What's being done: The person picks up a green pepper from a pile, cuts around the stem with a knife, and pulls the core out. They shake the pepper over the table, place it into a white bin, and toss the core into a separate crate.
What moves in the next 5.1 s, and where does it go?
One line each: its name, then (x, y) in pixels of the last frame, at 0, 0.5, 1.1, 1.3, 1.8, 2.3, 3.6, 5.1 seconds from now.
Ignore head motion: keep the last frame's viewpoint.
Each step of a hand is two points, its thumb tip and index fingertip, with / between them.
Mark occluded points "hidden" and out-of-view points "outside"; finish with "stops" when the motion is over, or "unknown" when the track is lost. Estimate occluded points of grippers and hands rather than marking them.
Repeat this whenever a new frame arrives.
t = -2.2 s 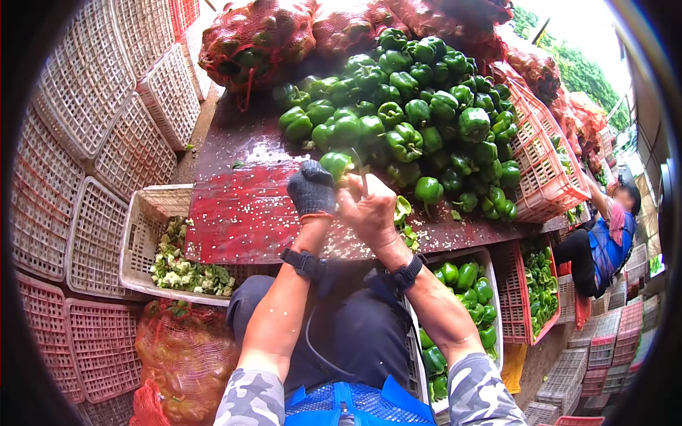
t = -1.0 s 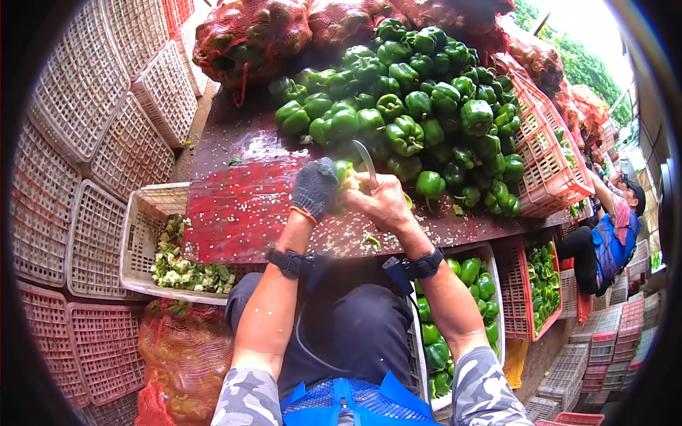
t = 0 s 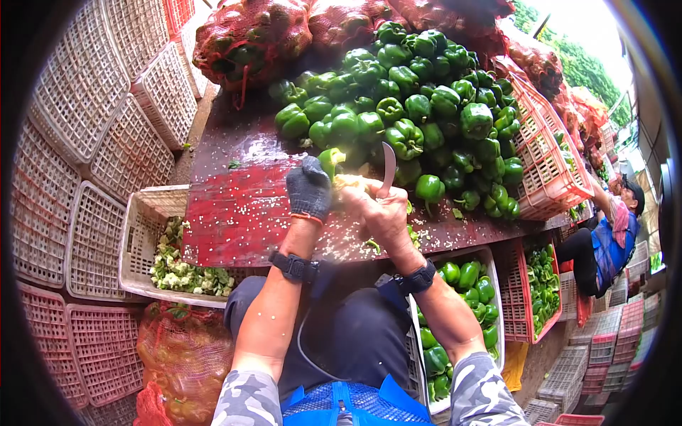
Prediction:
curved knife: (385, 186) (386, 185) (377, 183) (382, 181) (398, 201) (512, 345) hidden (503, 325)
green bell pepper: (331, 164) (333, 164) (297, 173) (306, 176) (360, 191) (487, 358) hidden hidden
cut green pepper piece: (404, 207) (404, 207) (404, 207) (404, 207) (404, 207) (404, 207) (398, 211) (492, 324)
pale pepper core: (345, 182) (351, 179) (337, 183) (340, 206) stops
left hand: (324, 160)/(320, 168) (322, 163)/(321, 172) (272, 153)/(294, 152) (286, 155)/(306, 156) (353, 202)/(362, 187) (326, 182)/(355, 186) (294, 169)/(328, 175) (298, 158)/(330, 168)
right hand: (348, 191)/(347, 182) (361, 183)/(355, 185) (359, 197)/(356, 175) (350, 197)/(355, 173) (373, 225)/(379, 201) (497, 345)/(496, 337) (406, 243)/(418, 223) (489, 325)/(501, 316)

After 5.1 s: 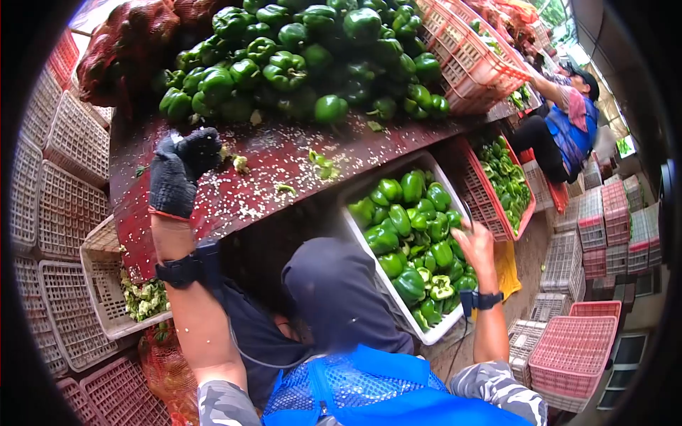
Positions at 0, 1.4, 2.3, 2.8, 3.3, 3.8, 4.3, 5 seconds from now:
curved knife: (469, 230) (320, 141) hidden hidden (296, 150) (321, 140) (301, 129) (254, 132)
green bell pepper with long stem: (330, 109) (274, 151) (273, 156) (279, 158) (280, 160) (267, 159) (250, 157) (251, 153)
cut green pepper piece: hidden hidden hidden hidden hidden (303, 144) (270, 149) (257, 181)
left hand: (171, 137)/(203, 131) (260, 139)/(266, 141) (269, 162)/(260, 141) (276, 144)/(270, 145) (270, 151)/(268, 147) (258, 154)/(254, 142) (217, 138)/(226, 135) (252, 148)/(253, 146)
right hand: (453, 234)/(463, 221) (311, 142)/(299, 165) (282, 179)/(289, 132) (273, 182)/(273, 132) (271, 180)/(272, 143) (284, 158)/(282, 142) (276, 156)/(284, 122) (253, 166)/(251, 139)

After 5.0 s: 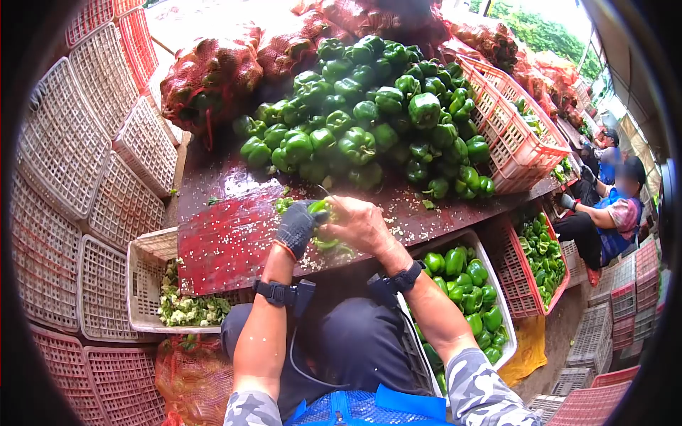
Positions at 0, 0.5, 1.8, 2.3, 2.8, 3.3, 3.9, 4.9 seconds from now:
curved knife: (330, 199) (343, 202) (356, 208) (352, 207) (352, 201) (341, 198) hidden hidden
green bell pepper with long stem: (319, 212) (315, 211) (315, 217) (314, 214) (309, 211) (262, 197) (244, 194) (361, 231)
cut green pepper piece: (325, 241) (325, 241) (325, 241) (325, 241) (325, 241) (325, 241) (353, 237) hidden
pale pepper core with stem: hidden hidden (331, 214) (330, 210) (327, 203) (301, 215) (261, 255) (261, 255)
left hand: (324, 211)/(325, 208) (328, 214)/(321, 210) (303, 228)/(304, 219) (303, 220)/(303, 218) (308, 217)/(308, 215) (257, 226)/(253, 219) (235, 219)/(227, 196) (358, 233)/(371, 211)
right hand: (325, 226)/(327, 204) (327, 223)/(326, 207) (332, 225)/(327, 216) (329, 220)/(324, 210) (329, 207)/(325, 200) (317, 212)/(325, 192) (360, 234)/(360, 227) (476, 298)/(473, 287)

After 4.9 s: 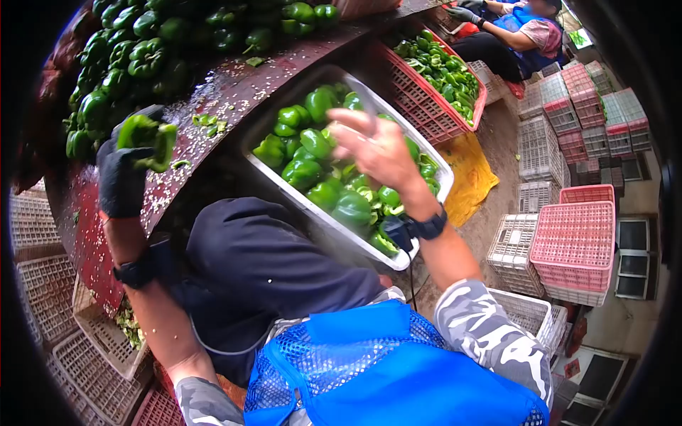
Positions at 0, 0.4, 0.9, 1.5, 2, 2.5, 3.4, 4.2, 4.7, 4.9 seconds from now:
curved knife: hidden (220, 104) hidden hidden (167, 70) (178, 72) (133, 127) (140, 118) (134, 119) (140, 118)
green bell pepper with long stem: (147, 142) (185, 129) (352, 165) hidden hidden hidden hidden hidden hidden hidden
lobed green bell pepper: (146, 59) (146, 59) (146, 59) (146, 59) (146, 59) (155, 104) (131, 144) (132, 147) (120, 150) (128, 148)
left hand: (139, 147)/(150, 113) (185, 138)/(199, 96) (124, 200)/(107, 161) (95, 232)/(84, 216) (84, 229)/(75, 212) (111, 164)/(100, 141) (127, 148)/(128, 133) (121, 155)/(124, 146) (136, 147)/(126, 145) (144, 153)/(134, 145)
right hand: (337, 132)/(334, 121) (185, 133)/(195, 127) (355, 174)/(359, 146) (308, 143)/(313, 123) (163, 98)/(165, 56) (154, 96)/(164, 94) (124, 132)/(156, 162) (120, 151)/(120, 118) (117, 163)/(112, 136) (124, 158)/(119, 141)

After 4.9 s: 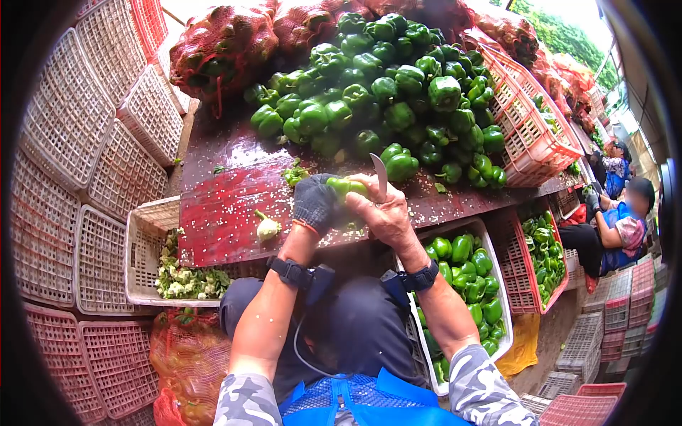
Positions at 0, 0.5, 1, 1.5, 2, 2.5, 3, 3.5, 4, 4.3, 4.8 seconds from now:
curved knife: (383, 186) (374, 186) (397, 181) (439, 181) (377, 185) (357, 207) (357, 203) (355, 201) (377, 158) (373, 166) (368, 179)
lobed green bell pepper: (346, 191) (344, 191) (358, 191) (378, 188) (318, 208) (332, 229) (338, 230) (332, 222) (314, 216) (310, 211) (336, 210)
left hand: (348, 201)/(342, 186) (356, 193)/(346, 186) (372, 200)/(363, 195) (367, 194)/(364, 193) (314, 204)/(320, 196) (338, 226)/(336, 214) (345, 218)/(338, 217) (332, 213)/(331, 211) (310, 199)/(311, 199) (305, 197)/(306, 193) (317, 189)/(323, 190)
right hand: (350, 201)/(351, 183) (350, 195)/(348, 178) (366, 196)/(363, 183) (417, 179)/(398, 163) (367, 193)/(365, 187) (343, 230)/(339, 208) (348, 226)/(343, 207) (341, 215)/(345, 201) (349, 177)/(361, 167) (362, 201)/(376, 188) (347, 205)/(352, 198)

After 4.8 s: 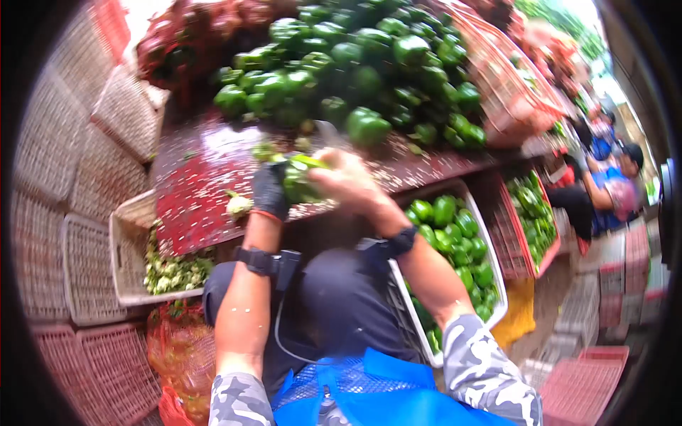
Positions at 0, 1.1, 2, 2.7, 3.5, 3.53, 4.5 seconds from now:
curved knife: (331, 143) hidden hidden hidden (406, 129) (404, 130) (337, 163)
lobed green bell pepper: (304, 179) (506, 293) (490, 300) hidden hidden hidden hidden
large green bell pepper: (367, 127) (367, 127) (367, 127) (367, 127) (376, 129) (373, 131) (311, 169)
left hand: (283, 160)/(291, 160) (290, 167)/(291, 154) (282, 168)/(293, 164) (282, 171)/(290, 162) (305, 170)/(306, 162) (308, 171)/(307, 162) (315, 174)/(307, 155)
right hand: (312, 171)/(317, 164) (505, 294)/(517, 281) (494, 297)/(501, 292) (402, 179)/(420, 147) (385, 131)/(378, 130) (387, 129)/(376, 132) (310, 175)/(307, 159)

